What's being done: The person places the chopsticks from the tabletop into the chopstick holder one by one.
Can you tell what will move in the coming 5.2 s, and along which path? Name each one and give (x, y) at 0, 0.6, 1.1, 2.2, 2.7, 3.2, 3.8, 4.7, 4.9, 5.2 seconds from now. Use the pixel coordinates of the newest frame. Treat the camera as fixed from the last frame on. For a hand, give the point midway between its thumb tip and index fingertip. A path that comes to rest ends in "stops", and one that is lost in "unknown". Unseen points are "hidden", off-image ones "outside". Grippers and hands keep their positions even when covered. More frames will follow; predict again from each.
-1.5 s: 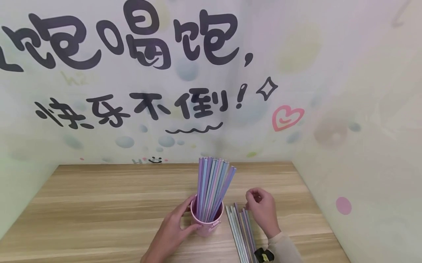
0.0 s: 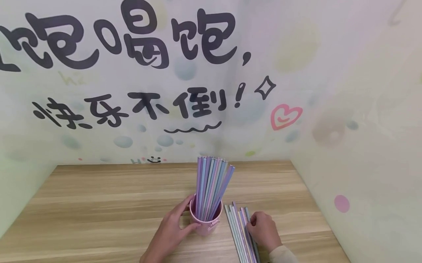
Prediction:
light blue chopstick: (253, 237) (262, 226) (266, 187) (225, 188) (222, 192) stops
pink chopstick: (248, 236) (248, 236) (248, 236) (248, 236) (248, 236) (248, 236) (248, 235) (255, 237) stops
right hand: (249, 224) (264, 202) (274, 171) (229, 177) (226, 183) (240, 193) (243, 218) (249, 221) (252, 223) (253, 221)

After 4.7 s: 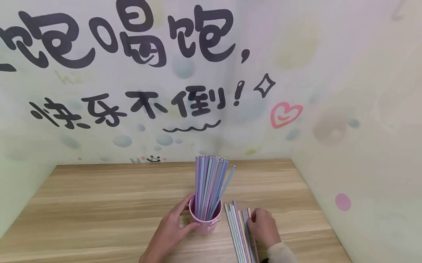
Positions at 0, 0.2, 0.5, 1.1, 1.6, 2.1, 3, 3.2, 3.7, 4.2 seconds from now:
pink chopstick: (255, 236) (257, 237) (257, 237) (255, 211) (244, 183) (227, 185) (221, 191) stops
right hand: (249, 220) (252, 222) (253, 220) (261, 185) (264, 157) (236, 166) (235, 180) (238, 192) (244, 218) (244, 220)

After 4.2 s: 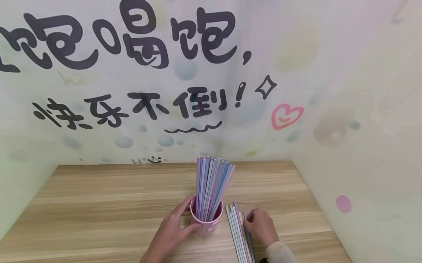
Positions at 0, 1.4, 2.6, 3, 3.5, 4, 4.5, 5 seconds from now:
blue chopstick: (251, 240) (258, 203) (223, 193) stops
right hand: (245, 221) (262, 180) (229, 178) (232, 182) (237, 204) (239, 219) (242, 221) (245, 223)

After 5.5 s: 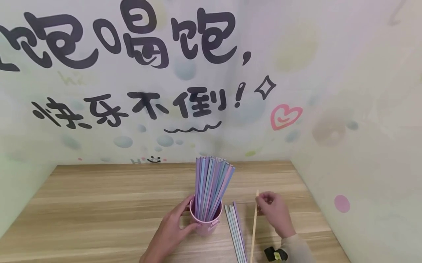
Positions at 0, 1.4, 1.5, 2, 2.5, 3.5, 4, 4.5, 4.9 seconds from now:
pale orange chopstick: (255, 227) (227, 185) (225, 188) (223, 194) stops
purple chopstick: (241, 232) (241, 232) (241, 232) (241, 232) (241, 232) (241, 232) (245, 233) (253, 216) (255, 185)
right hand: (255, 199) (240, 162) (237, 166) (230, 178) (238, 188) (238, 219) (242, 221) (254, 196) (262, 169)

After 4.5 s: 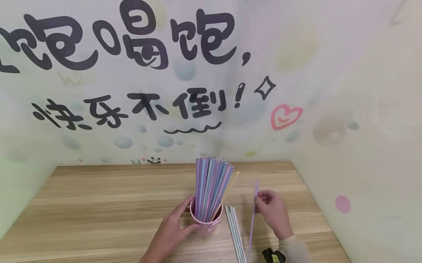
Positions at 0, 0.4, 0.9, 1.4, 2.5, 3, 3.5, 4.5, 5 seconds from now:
purple chopstick: (253, 217) (255, 186) (240, 176) (225, 190) (223, 194) stops
white chopstick: (240, 236) (240, 236) (240, 236) (240, 236) (240, 236) (240, 236) (241, 236) (244, 237) (253, 233)
right hand: (254, 197) (262, 169) (250, 163) (230, 178) (233, 199) (237, 211) (236, 220) (239, 223) (250, 212)

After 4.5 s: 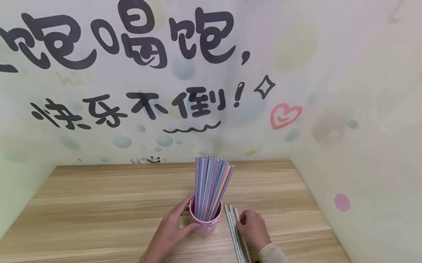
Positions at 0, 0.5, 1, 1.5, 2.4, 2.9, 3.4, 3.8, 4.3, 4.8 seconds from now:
white chopstick: (243, 237) (252, 232) (248, 198) (228, 186) (223, 194) stops
right hand: (238, 222) (249, 212) (260, 171) (241, 166) (227, 184) (232, 198) (234, 216) (234, 220) (235, 222) (242, 217)

